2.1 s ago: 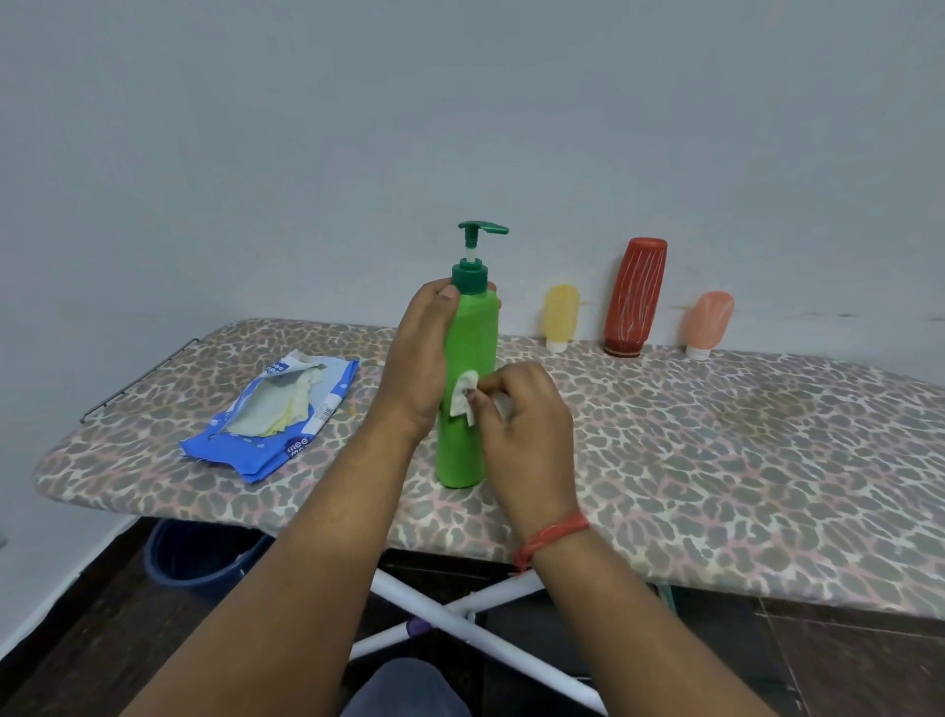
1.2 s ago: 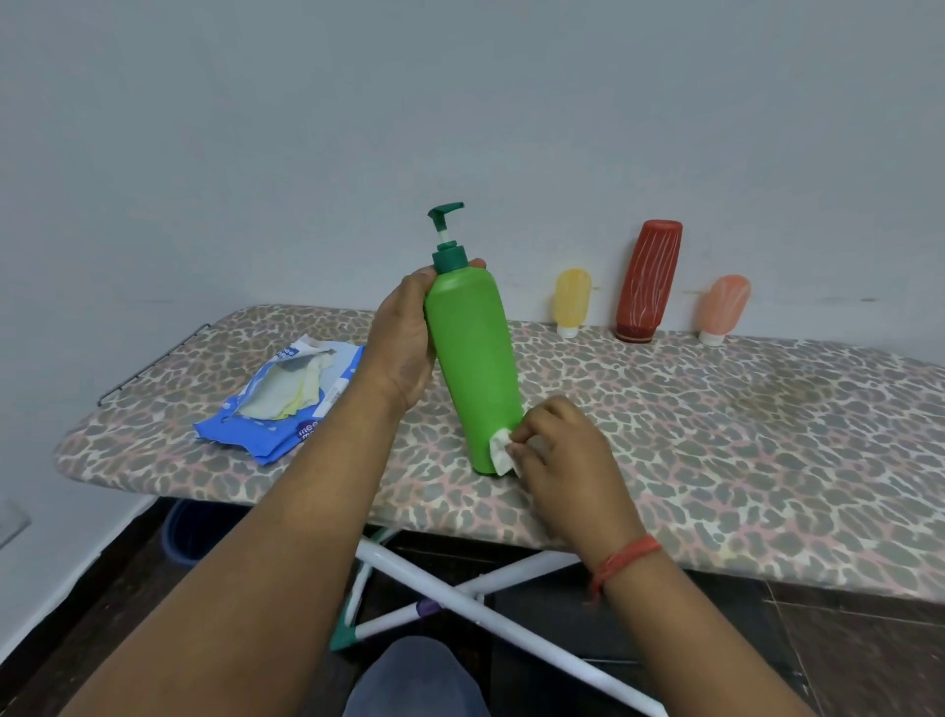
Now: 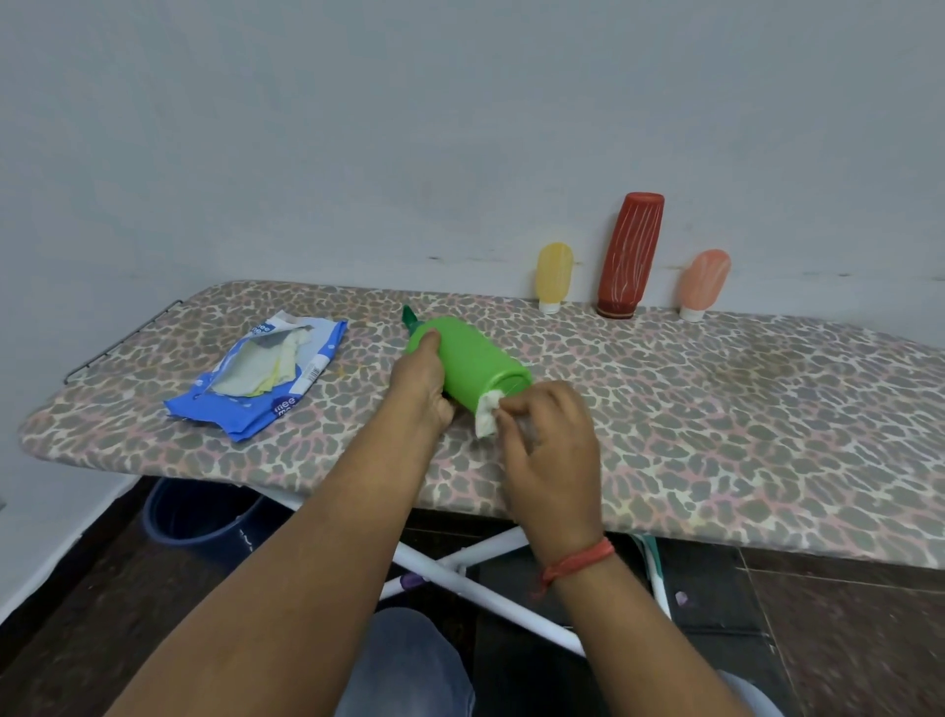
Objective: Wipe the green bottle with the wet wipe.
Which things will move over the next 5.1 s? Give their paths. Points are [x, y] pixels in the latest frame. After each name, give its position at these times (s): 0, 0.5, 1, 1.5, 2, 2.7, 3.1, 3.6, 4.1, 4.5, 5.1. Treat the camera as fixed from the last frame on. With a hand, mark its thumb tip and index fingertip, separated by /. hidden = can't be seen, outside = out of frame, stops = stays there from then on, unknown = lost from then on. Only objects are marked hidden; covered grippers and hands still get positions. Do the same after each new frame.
green pump bottle: [468, 362] [452, 331] [514, 338] [507, 347] [527, 341] [514, 353] [530, 354] [534, 355] [531, 350] [520, 352] [497, 273]
white wet wipe: [487, 412] [524, 432] [563, 244] [546, 252] [557, 263] [537, 264] [574, 243] [567, 206] [629, 277] [593, 390] [592, 396]
left hand: [442, 331]/[450, 346] [424, 288]/[435, 294] [522, 308]/[505, 279] [514, 314]/[499, 286] [549, 325]/[513, 305] [570, 318]/[528, 234] [586, 328]/[550, 240] [587, 332]/[549, 246] [577, 330]/[552, 237] [518, 345]/[491, 302] [509, 296]/[489, 262]
right hand: [508, 411]/[508, 412] [533, 403]/[536, 404] [575, 236]/[570, 227] [537, 246]/[522, 243] [563, 250]/[570, 253] [544, 230]/[541, 226] [601, 204]/[595, 190] [578, 235]/[529, 213] [615, 284]/[602, 258] [595, 384]/[581, 369] [595, 389]/[582, 374]

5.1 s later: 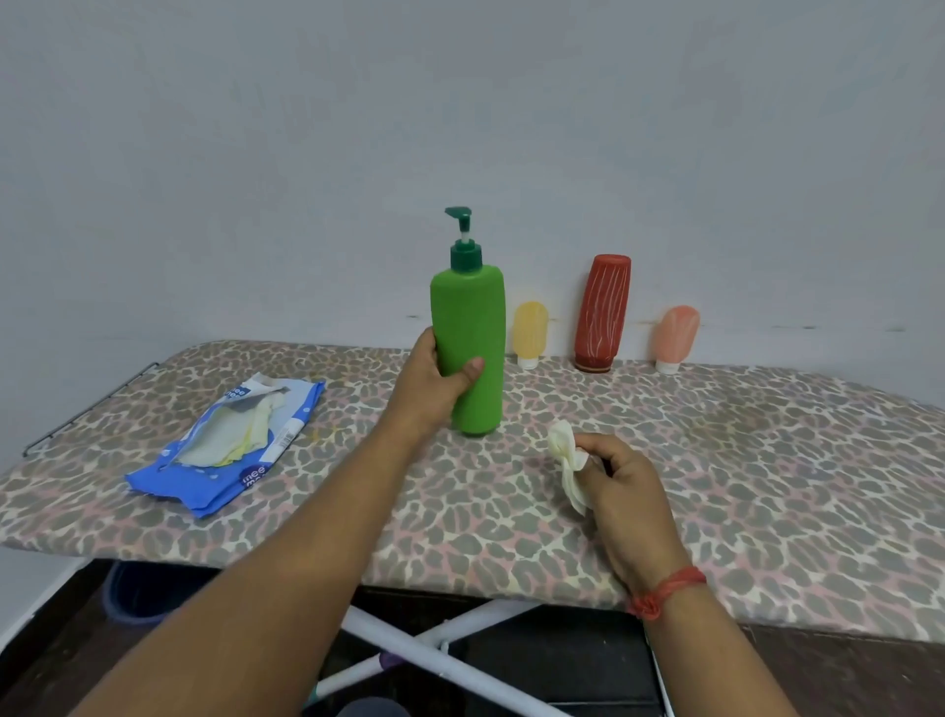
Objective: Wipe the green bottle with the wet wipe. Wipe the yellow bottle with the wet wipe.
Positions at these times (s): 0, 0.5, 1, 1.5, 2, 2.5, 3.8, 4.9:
green pump bottle: [470, 337] [462, 295] stops
white wet wipe: [567, 460] [572, 461] [586, 452] [660, 428] [653, 430] [599, 450] [516, 395] [525, 426]
small yellow bottle: [530, 334] [530, 334] [530, 334] [535, 330] [541, 330] [525, 418] [514, 423] [515, 420]
left hand: [482, 358]/[462, 326] [465, 319]/[459, 294] [425, 295]/[410, 290] [539, 361]/[514, 347] [547, 356]/[526, 348] [548, 454]/[519, 444] [539, 462]/[527, 452] [539, 459]/[524, 456]
right hand: [570, 452]/[555, 438] [568, 453]/[557, 438] [584, 443]/[574, 429] [660, 413]/[651, 405] [652, 416]/[644, 406] [614, 429]/[605, 415] [538, 395]/[527, 394] [540, 445]/[535, 445]

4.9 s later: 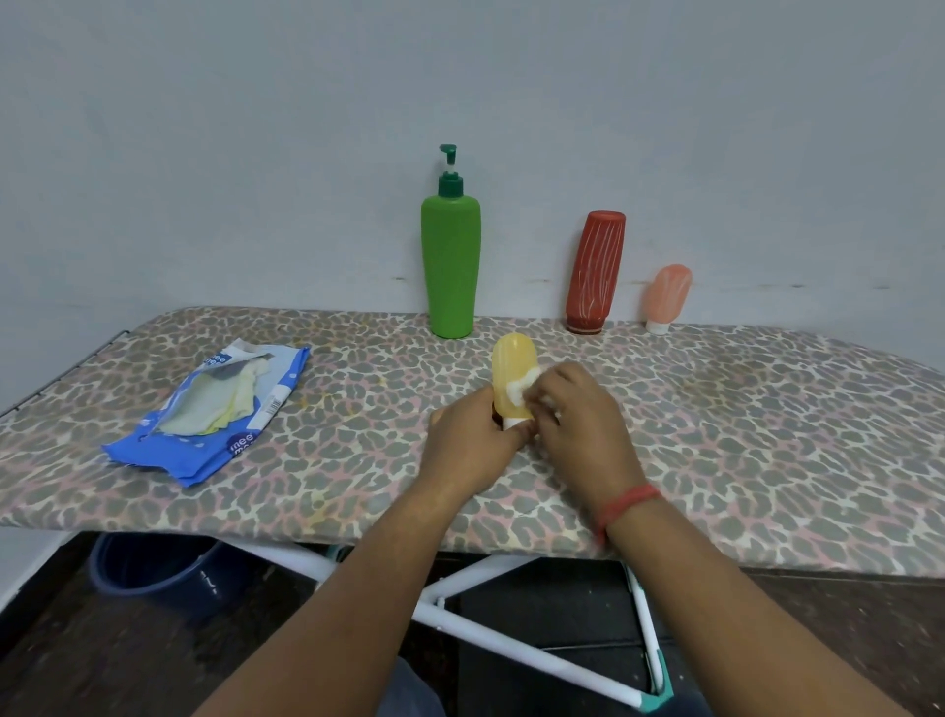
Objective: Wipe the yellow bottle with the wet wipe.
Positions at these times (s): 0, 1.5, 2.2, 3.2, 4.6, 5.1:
white wet wipe: [521, 386] [507, 378] [504, 369] [522, 414] [540, 392] [534, 344]
small yellow bottle: [514, 378] [524, 372] [515, 377] [532, 377] [507, 379] [532, 394]
left hand: [535, 418]/[520, 416] [526, 419]/[515, 422] [526, 421]/[512, 423] [547, 423]/[520, 422] [521, 389]/[515, 361] [524, 404]/[523, 371]
right hand: [537, 405]/[531, 404] [533, 398]/[522, 390] [532, 403]/[517, 391] [554, 427]/[533, 419] [546, 374]/[531, 363] [555, 359]/[544, 343]

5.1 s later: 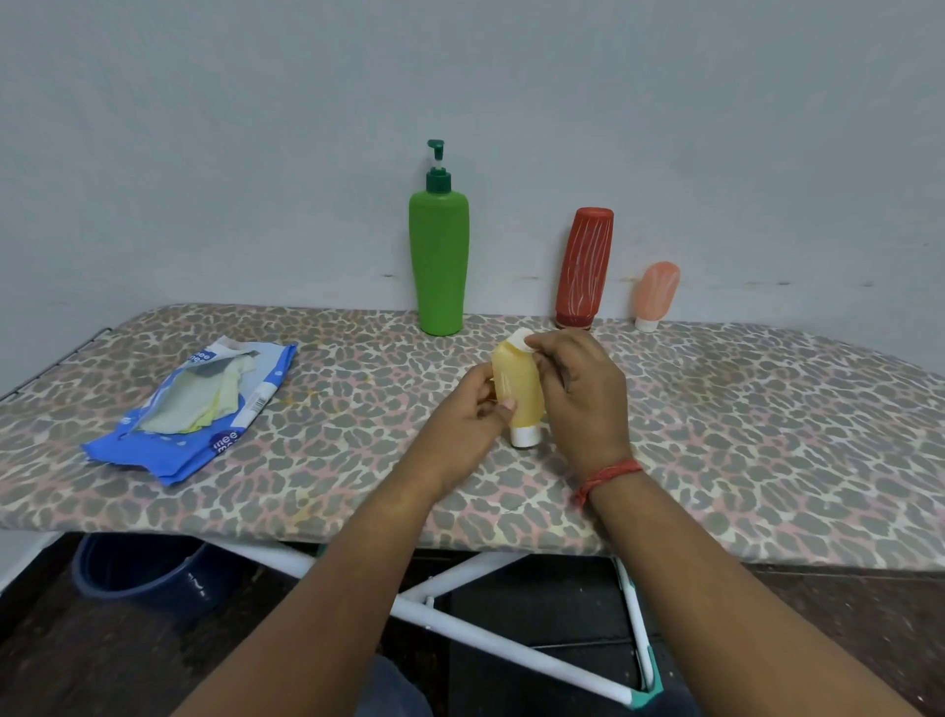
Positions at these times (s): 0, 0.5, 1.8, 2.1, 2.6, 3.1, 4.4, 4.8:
white wet wipe: [521, 340] [507, 351] [519, 417] [522, 335] [529, 365] [502, 372] [518, 410] [532, 400]
small yellow bottle: [518, 390] [509, 388] [510, 380] [514, 385] [510, 382] [517, 370] [535, 373] [518, 378]
left hand: [512, 401]/[511, 368] [502, 400]/[495, 326] [530, 427]/[502, 341] [521, 430]/[505, 344] [523, 425]/[505, 348] [525, 434]/[521, 396] [534, 428]/[529, 400] [518, 423]/[519, 400]
right hand: [543, 355]/[531, 340] [531, 362]/[519, 349] [544, 421]/[528, 416] [546, 344]/[529, 332] [546, 375]/[533, 370] [522, 405]/[506, 388] [545, 443]/[531, 433] [543, 405]/[542, 412]

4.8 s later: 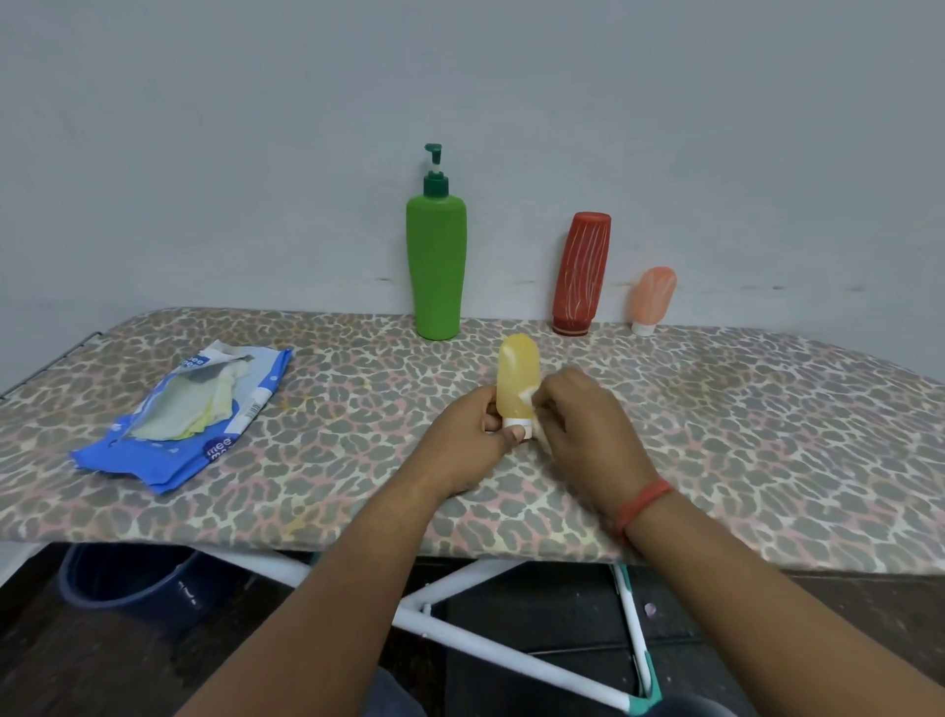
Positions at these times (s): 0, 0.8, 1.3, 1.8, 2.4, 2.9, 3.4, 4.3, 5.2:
white wet wipe: [532, 405] [502, 418] [514, 439] [480, 409] [544, 415] [564, 392] [552, 409] [555, 416] [556, 401]
small yellow bottle: [517, 383] [478, 368] [469, 367] [455, 377] [499, 403] [513, 402] [502, 395] [520, 397] [528, 389]
left hand: [517, 427]/[518, 404] [474, 371]/[476, 371] [465, 369]/[467, 370] [473, 374]/[448, 355] [507, 390]/[499, 370] [512, 404]/[513, 377] [504, 406]/[504, 380] [539, 412]/[512, 350] [526, 394]/[534, 369]
right hand: [542, 410]/[541, 417] [515, 417]/[508, 411] [513, 410]/[504, 405] [497, 412]/[491, 410] [534, 381]/[539, 378] [559, 367]/[559, 360] [555, 383]/[542, 368] [544, 380]/[537, 368] [559, 369]/[560, 359]

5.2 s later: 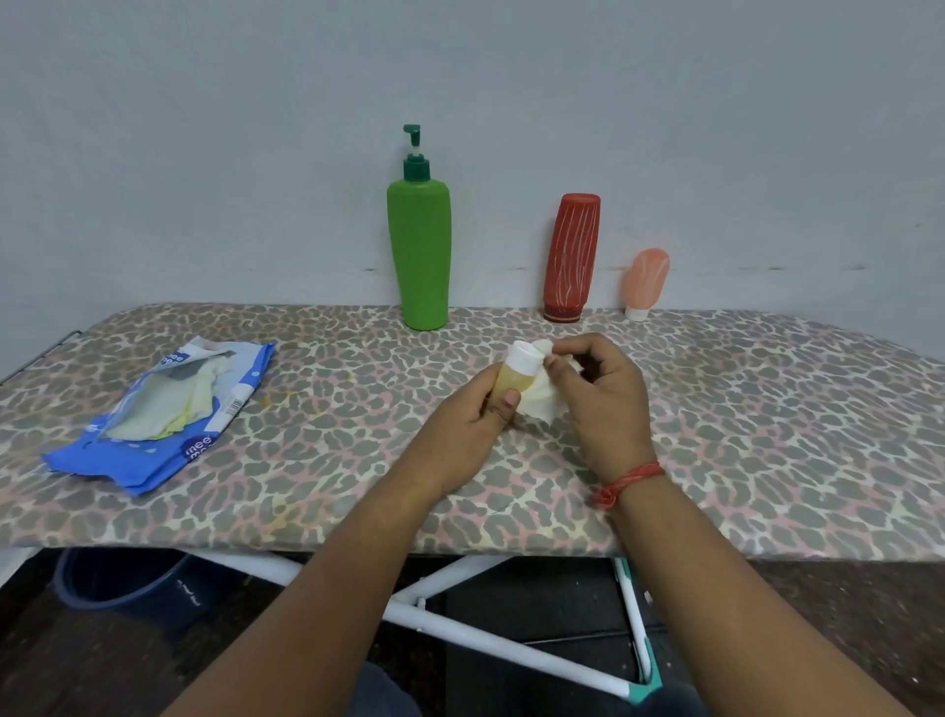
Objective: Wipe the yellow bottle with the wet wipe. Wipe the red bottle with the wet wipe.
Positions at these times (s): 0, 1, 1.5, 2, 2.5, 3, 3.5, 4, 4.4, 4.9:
white wet wipe: [543, 390] [551, 384] [545, 388] [543, 386] [542, 387] [543, 385] [569, 374] [583, 372] [587, 366] [547, 264]
small yellow bottle: [514, 378] [482, 313] [500, 282] stops
red striped bottle: [571, 257] [571, 257] [571, 257] [571, 257] [571, 257] [571, 257] [572, 255] [566, 280] [518, 339] [525, 341]
left hand: [512, 384]/[520, 358] [478, 317]/[471, 303] [493, 272]/[488, 254] [484, 277]/[484, 255] [490, 276]/[490, 256] [489, 289]/[473, 258] [574, 291]/[544, 271] [573, 316]/[553, 300] [527, 374]/[515, 344] [532, 380]/[512, 336]
right hand: [545, 357]/[546, 347] [572, 352]/[572, 347] [561, 353]/[563, 349] [559, 353]/[561, 348] [558, 353]/[560, 347] [560, 350]/[562, 346] [592, 349]/[595, 342] [612, 346]/[614, 340] [612, 339]/[608, 329] [570, 266]/[561, 242]

